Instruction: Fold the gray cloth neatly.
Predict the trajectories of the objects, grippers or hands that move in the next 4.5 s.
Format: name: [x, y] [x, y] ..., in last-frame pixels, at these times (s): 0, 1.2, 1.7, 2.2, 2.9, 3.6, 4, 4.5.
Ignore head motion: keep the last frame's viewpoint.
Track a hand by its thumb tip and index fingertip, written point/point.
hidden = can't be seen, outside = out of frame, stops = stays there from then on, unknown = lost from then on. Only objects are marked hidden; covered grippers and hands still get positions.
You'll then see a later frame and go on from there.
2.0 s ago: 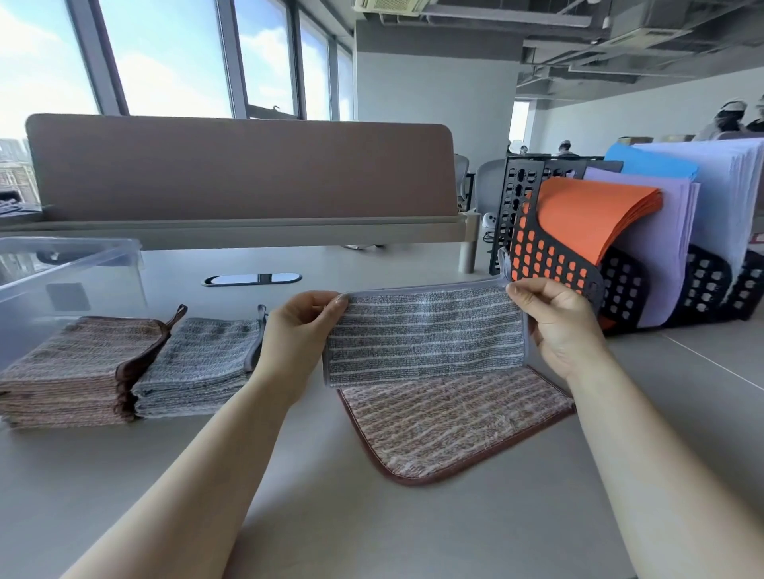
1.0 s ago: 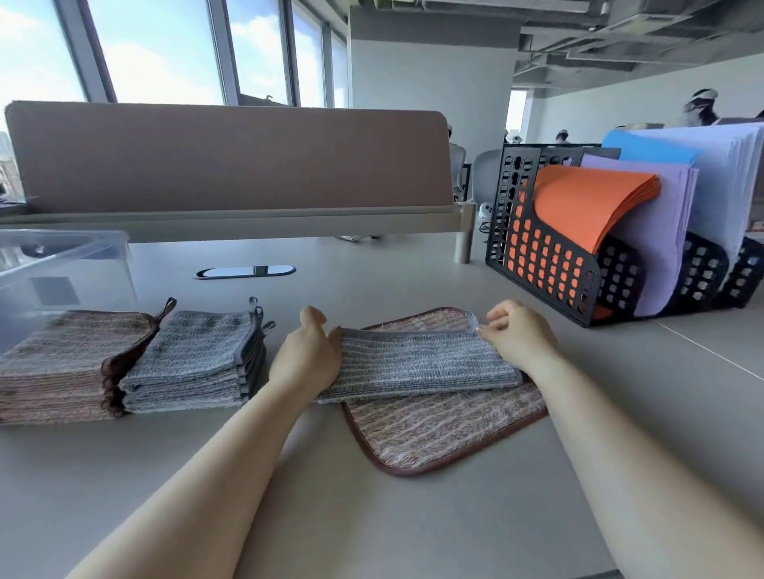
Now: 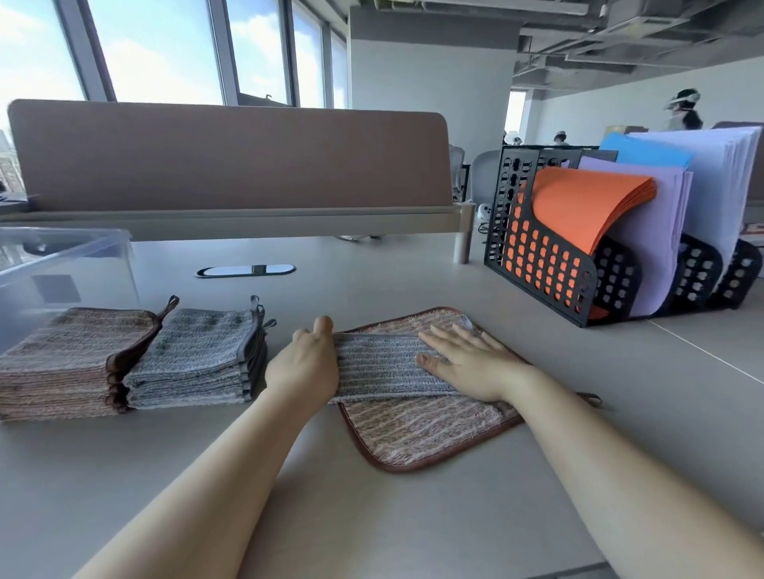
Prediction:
gray striped cloth: [403, 364] [465, 352] [458, 353] [462, 354] [428, 328] [318, 298] [199, 293] [198, 322]
left hand: [321, 349]/[326, 330] [447, 343]/[460, 326] [442, 386]/[454, 339] [457, 373]/[457, 328] [386, 282]/[393, 299] [305, 304]/[307, 259] [168, 303]/[180, 258] [167, 331]/[177, 304]
right hand: [419, 359]/[419, 331] [479, 331]/[482, 331] [482, 335]/[485, 339] [471, 335]/[475, 338] [453, 285]/[450, 294] [366, 312]/[354, 274] [251, 311]/[252, 262] [240, 339]/[248, 307]

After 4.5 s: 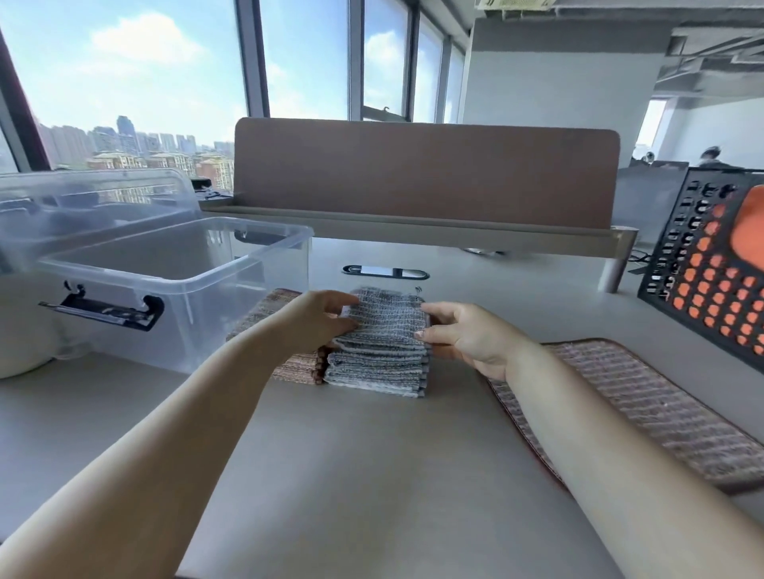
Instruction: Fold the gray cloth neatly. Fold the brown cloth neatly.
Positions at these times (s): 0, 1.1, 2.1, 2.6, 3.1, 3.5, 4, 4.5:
gray striped cloth: [384, 318] [410, 337] hidden hidden hidden hidden hidden hidden
brown striped cloth: [621, 406] [621, 406] [641, 410] [631, 386] [606, 380] [602, 380] [594, 380] [586, 379]
left hand: [358, 321]/[363, 298] [445, 316]/[443, 289] [503, 418]/[538, 417] [509, 343]/[498, 363] [489, 339]/[479, 347] [492, 334]/[486, 341] [513, 338]/[487, 342] [496, 339]/[484, 337]
right hand: [416, 339]/[416, 310] [468, 330]/[466, 319] [743, 452]/[711, 442] [694, 380]/[708, 405] [674, 361]/[682, 377] [684, 367]/[695, 377] [605, 362]/[594, 332] [591, 384]/[587, 353]

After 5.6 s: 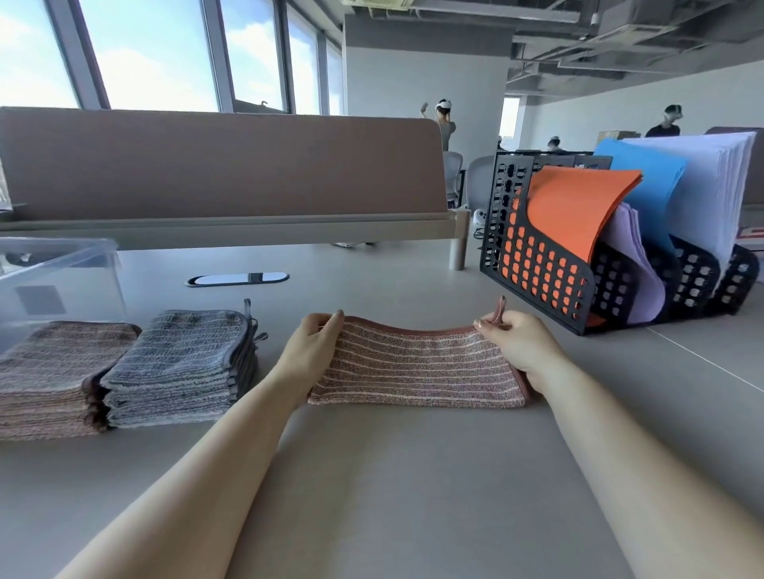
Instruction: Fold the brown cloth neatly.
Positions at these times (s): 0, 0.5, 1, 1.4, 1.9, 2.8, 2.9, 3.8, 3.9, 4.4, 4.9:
brown striped cloth: [418, 365] [414, 356] [414, 344] [411, 356] [402, 369] [467, 369] [472, 372] [460, 364] [460, 364] [465, 369] [452, 366]
left hand: [339, 312]/[343, 327] [323, 298]/[331, 306] [316, 293]/[326, 299] [314, 309]/[315, 313] [339, 354]/[337, 340] [464, 332]/[470, 272] [481, 350]/[488, 288] [436, 385]/[454, 351] [446, 385]/[456, 352] [449, 369]/[448, 339] [422, 356]/[395, 364]
right hand: [476, 319]/[475, 320] [477, 326]/[481, 323] [482, 311]/[484, 292] [470, 321]/[472, 317] [376, 363]/[378, 324] [473, 296]/[459, 316] [471, 314]/[465, 316] [475, 335]/[491, 355] [475, 340]/[485, 346] [460, 337]/[449, 321] [473, 348]/[487, 339]

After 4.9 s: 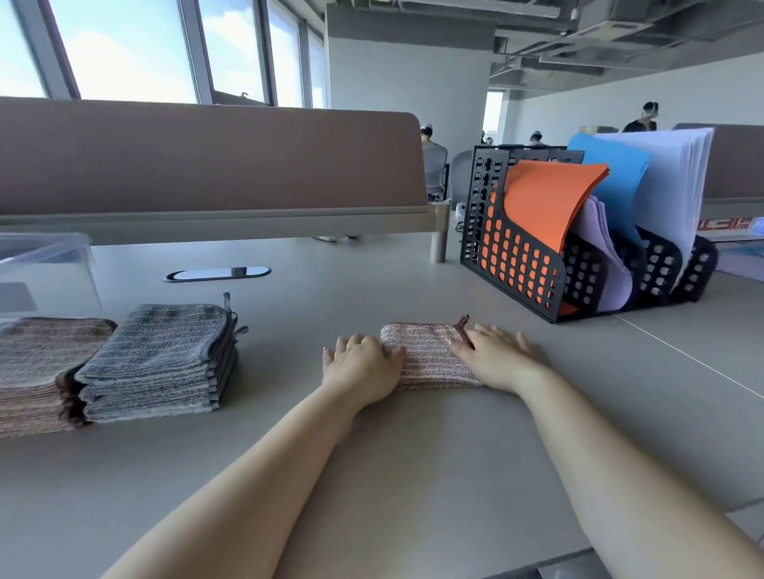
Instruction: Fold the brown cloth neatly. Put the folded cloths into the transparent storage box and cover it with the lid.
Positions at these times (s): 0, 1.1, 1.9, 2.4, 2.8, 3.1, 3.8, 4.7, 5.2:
brown striped cloth: [430, 355] [75, 322] [3, 330] outside hidden hidden hidden hidden hidden
stack of brown cloths: [45, 372] [45, 372] [45, 372] [45, 372] [45, 372] [45, 372] [45, 372] [48, 359] [50, 387]
left hand: [401, 345]/[375, 355] [31, 258]/[46, 282] outside outside [65, 346]/[88, 315] [83, 363]/[101, 327] [66, 271]/[78, 260] outside outside
right hand: [450, 337]/[464, 328] [146, 270]/[153, 274] [88, 307]/[109, 307] [77, 294]/[96, 269] [90, 337]/[130, 304] [96, 353]/[135, 318] [99, 283]/[125, 265] [71, 293]/[94, 298] [31, 340]/[81, 347]

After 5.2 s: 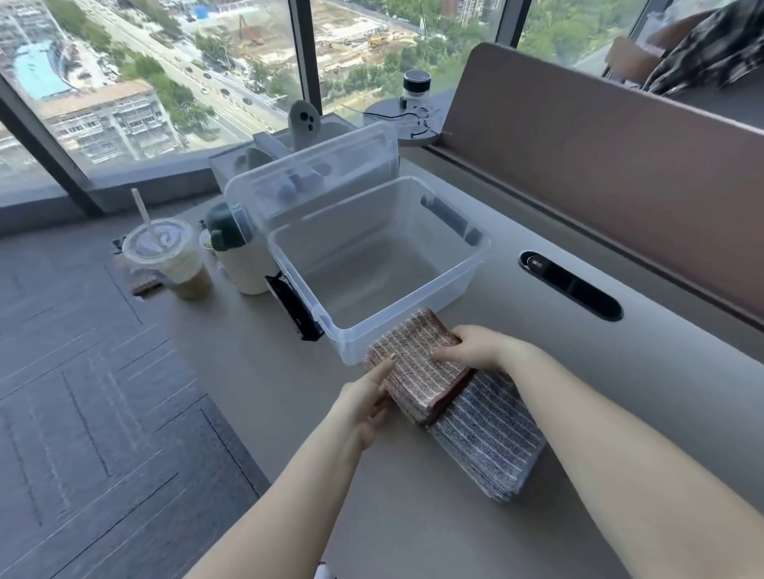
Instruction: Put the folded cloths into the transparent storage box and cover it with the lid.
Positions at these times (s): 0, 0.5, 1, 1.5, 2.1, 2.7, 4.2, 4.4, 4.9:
stack of brown cloths: [418, 364] [424, 370] [438, 243] [405, 203] [373, 281] [361, 302] [369, 304] stops
stack of gray cloths: [492, 432] [492, 432] [492, 432] [492, 432] [492, 432] [492, 432] [486, 431] [492, 430] [501, 308]
left hand: [400, 362]/[397, 373] [421, 372]/[392, 355] [407, 243]/[415, 240] [345, 168]/[377, 212] [357, 292]/[341, 297] [334, 310]/[325, 292] [516, 414]/[470, 419] [524, 427]/[499, 429] [507, 277]/[502, 270]
right hand: [427, 349]/[444, 341] [442, 349]/[438, 335] [585, 198]/[484, 241] [438, 194]/[436, 194] [382, 256]/[386, 259] [358, 281]/[372, 281] [545, 445]/[539, 459] [539, 455]/[537, 456] [551, 317]/[531, 308]

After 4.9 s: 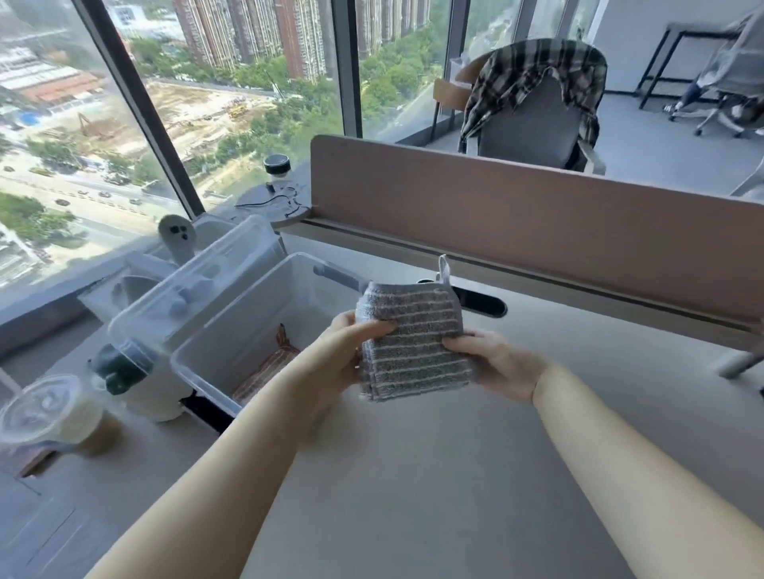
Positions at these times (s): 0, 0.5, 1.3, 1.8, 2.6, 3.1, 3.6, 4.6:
stack of gray cloths: [412, 339] [344, 326] [357, 364] [378, 358] stops
transparent storage box: [272, 340] [272, 340] [272, 340] [280, 346] [347, 364] [354, 377] [360, 380] [360, 380]
transparent box lid: [197, 286] [197, 286] [197, 286] [197, 286] [224, 302] [324, 315] [352, 352] [357, 353]
left hand: [392, 329]/[389, 322] [295, 304]/[290, 312] [311, 328]/[296, 311] [317, 339]/[302, 333] [164, 329]/[152, 298] [242, 371]/[252, 345] [304, 443]/[303, 420] [268, 393]/[250, 363]
right hand: [435, 349]/[423, 342] [338, 284]/[343, 291] [358, 307]/[349, 294] [360, 308]/[359, 310] [394, 376]/[416, 380] [435, 337]/[424, 349] [452, 353]/[457, 358] [447, 352]/[458, 369]

